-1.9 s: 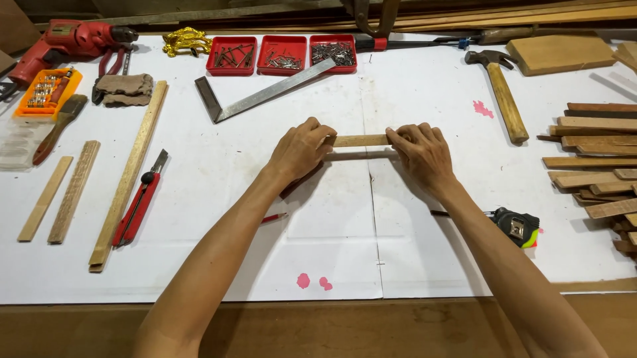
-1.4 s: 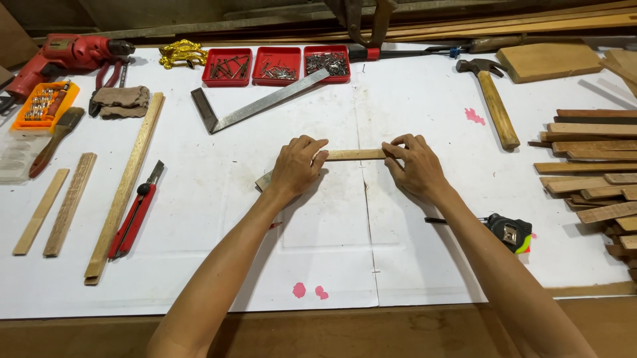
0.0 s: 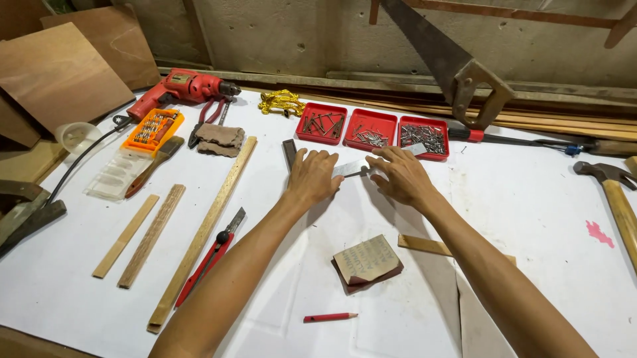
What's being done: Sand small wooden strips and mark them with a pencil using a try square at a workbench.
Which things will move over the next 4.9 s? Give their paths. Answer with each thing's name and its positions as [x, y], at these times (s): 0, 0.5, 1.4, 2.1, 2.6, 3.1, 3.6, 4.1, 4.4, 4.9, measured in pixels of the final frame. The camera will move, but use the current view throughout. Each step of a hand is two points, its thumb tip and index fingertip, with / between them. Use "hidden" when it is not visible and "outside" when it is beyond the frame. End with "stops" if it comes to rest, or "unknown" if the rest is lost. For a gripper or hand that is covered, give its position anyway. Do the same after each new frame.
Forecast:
metal try square: [348, 169] [349, 170] [447, 252] [465, 262] [465, 264] [465, 264] [465, 267] [454, 296] [427, 326] [427, 326]
left hand: [341, 180]/[333, 162] [338, 181]/[337, 168] [432, 252]/[431, 240] [429, 252]/[429, 239] [417, 251]/[418, 239] [416, 250]/[417, 237] [416, 253]/[414, 242] [400, 262]/[394, 250] [357, 293]/[351, 285] [323, 318]/[323, 312]
right hand: [373, 178]/[368, 160] [374, 170]/[366, 159] [468, 257]/[467, 241] [528, 264]/[531, 253] [531, 270]/[532, 270] [527, 270]/[530, 268] [526, 272]/[527, 264] [484, 274]/[486, 268] [387, 308]/[386, 298] [340, 340]/[344, 338]

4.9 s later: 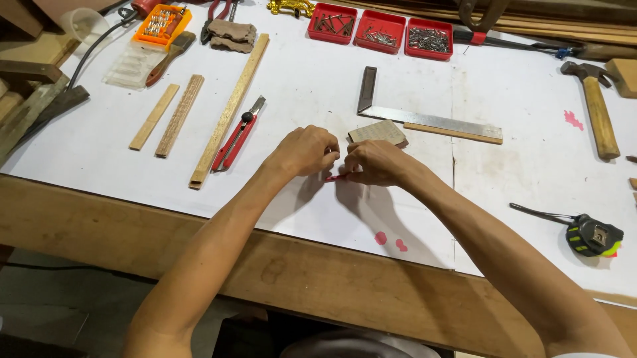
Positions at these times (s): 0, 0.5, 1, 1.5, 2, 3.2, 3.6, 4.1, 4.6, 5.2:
metal try square: [416, 119] [416, 119] [416, 119] [429, 94] [428, 90] [420, 91] [453, 101] [487, 48] [494, 108] [475, 128]
red pencil: [340, 177] [382, 148] [463, 129] [482, 117] [478, 124] [484, 122] [485, 124] [498, 120] [483, 119] [481, 124]
left hand: [334, 157]/[333, 156] [369, 139]/[366, 139] [452, 136]/[447, 129] [448, 134]/[441, 132] [448, 138]/[440, 134] [444, 120]/[441, 119] [424, 121]/[424, 114] [446, 74]/[450, 62] [469, 116]/[449, 112] [450, 129]/[439, 115]
right hand: [347, 178]/[350, 178] [396, 155]/[400, 153] [469, 137]/[471, 133] [472, 118]/[473, 120] [467, 124]/[468, 126] [474, 120]/[471, 117] [474, 120]/[470, 117] [489, 112]/[481, 114] [476, 117]/[471, 113] [473, 118]/[466, 113]

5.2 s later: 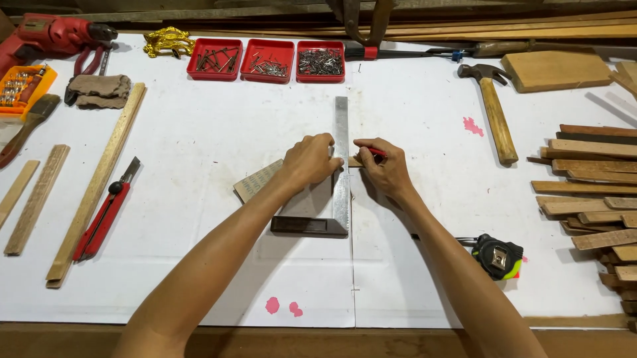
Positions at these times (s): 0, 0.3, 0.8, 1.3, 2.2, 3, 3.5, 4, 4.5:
red pencil: [375, 151] [365, 158] [365, 163] [363, 162] [360, 162] [346, 168] [374, 148] [364, 148] [372, 145]
left hand: [341, 165]/[330, 149] [331, 246]/[328, 211] [327, 240]/[333, 221] [333, 193]/[336, 162] [350, 207]/[337, 161] stops
right hand: [361, 149]/[355, 144] [357, 164]/[352, 149] [357, 166]/[352, 152] [350, 167]/[348, 151] [349, 166]/[346, 151] [361, 159]/[357, 150] [363, 151]/[364, 147] [353, 150]/[354, 150] [357, 153]/[356, 160]

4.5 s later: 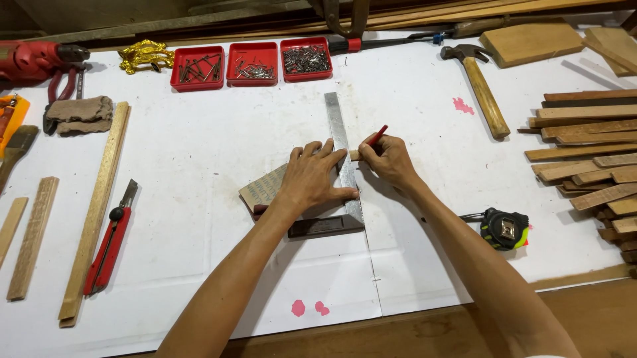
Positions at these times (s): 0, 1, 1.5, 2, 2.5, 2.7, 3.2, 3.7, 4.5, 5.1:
short wooden strip: [354, 155] [354, 155] [354, 155] [354, 155] [369, 151] [361, 146] [370, 130] [293, 139] [20, 251] outside
metal try square: [345, 172] [346, 170] [391, 154] [412, 160] [411, 166] stops
red pencil: [377, 136] [364, 164] [357, 177] stops
left hand: [358, 202]/[344, 153] [348, 240]/[337, 222] [392, 226]/[380, 209] [419, 224]/[407, 208] [352, 160]/[345, 151] [347, 155]/[337, 151] [349, 140]/[342, 133] [260, 135]/[264, 146] outside outside
right hand: [360, 146]/[360, 153] [361, 196]/[374, 192] [405, 184]/[413, 177] [430, 185]/[434, 182] [387, 152]/[386, 141] [378, 148]/[380, 142] [393, 130]/[391, 112] [321, 140]/[312, 120] [42, 240]/[6, 226] outside/[1, 184]

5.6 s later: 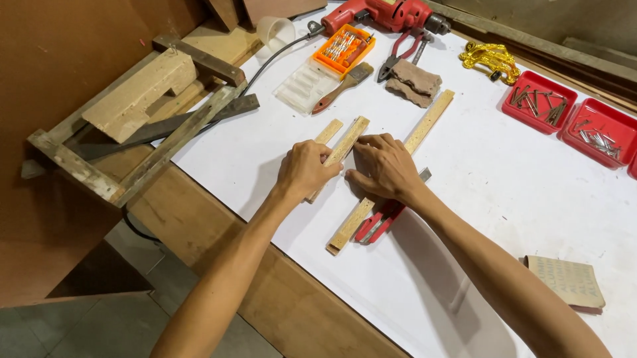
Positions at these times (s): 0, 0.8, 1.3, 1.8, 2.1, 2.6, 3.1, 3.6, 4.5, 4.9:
short wooden strip: [341, 149] [345, 148] [346, 162] stops
left hand: [341, 168]/[332, 160] [340, 169]/[331, 166] [360, 186]/[348, 169] [542, 266]/[553, 240] outside outside outside outside outside outside
right hand: [350, 174]/[357, 145] [352, 173]/[357, 152] [386, 200]/[382, 180] [590, 309]/[602, 273] outside outside outside unknown

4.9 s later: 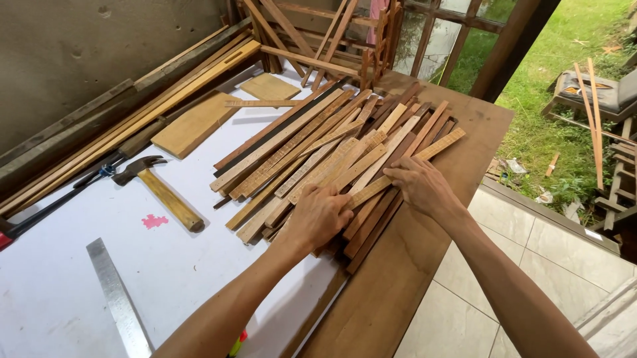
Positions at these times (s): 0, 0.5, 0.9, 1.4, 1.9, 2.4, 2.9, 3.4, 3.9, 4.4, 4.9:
long thin wooden strip: [403, 167] [406, 168] [364, 214] [261, 255] [108, 335] outside outside outside outside outside outside
left hand: [352, 214]/[346, 211] [334, 222]/[337, 208] [291, 272]/[288, 253] [169, 339]/[167, 326] outside outside outside outside outside outside outside
right hand: [396, 179]/[386, 173] [390, 185]/[385, 173] [342, 238]/[337, 225] [235, 286]/[225, 272] outside outside outside outside outside outside outside

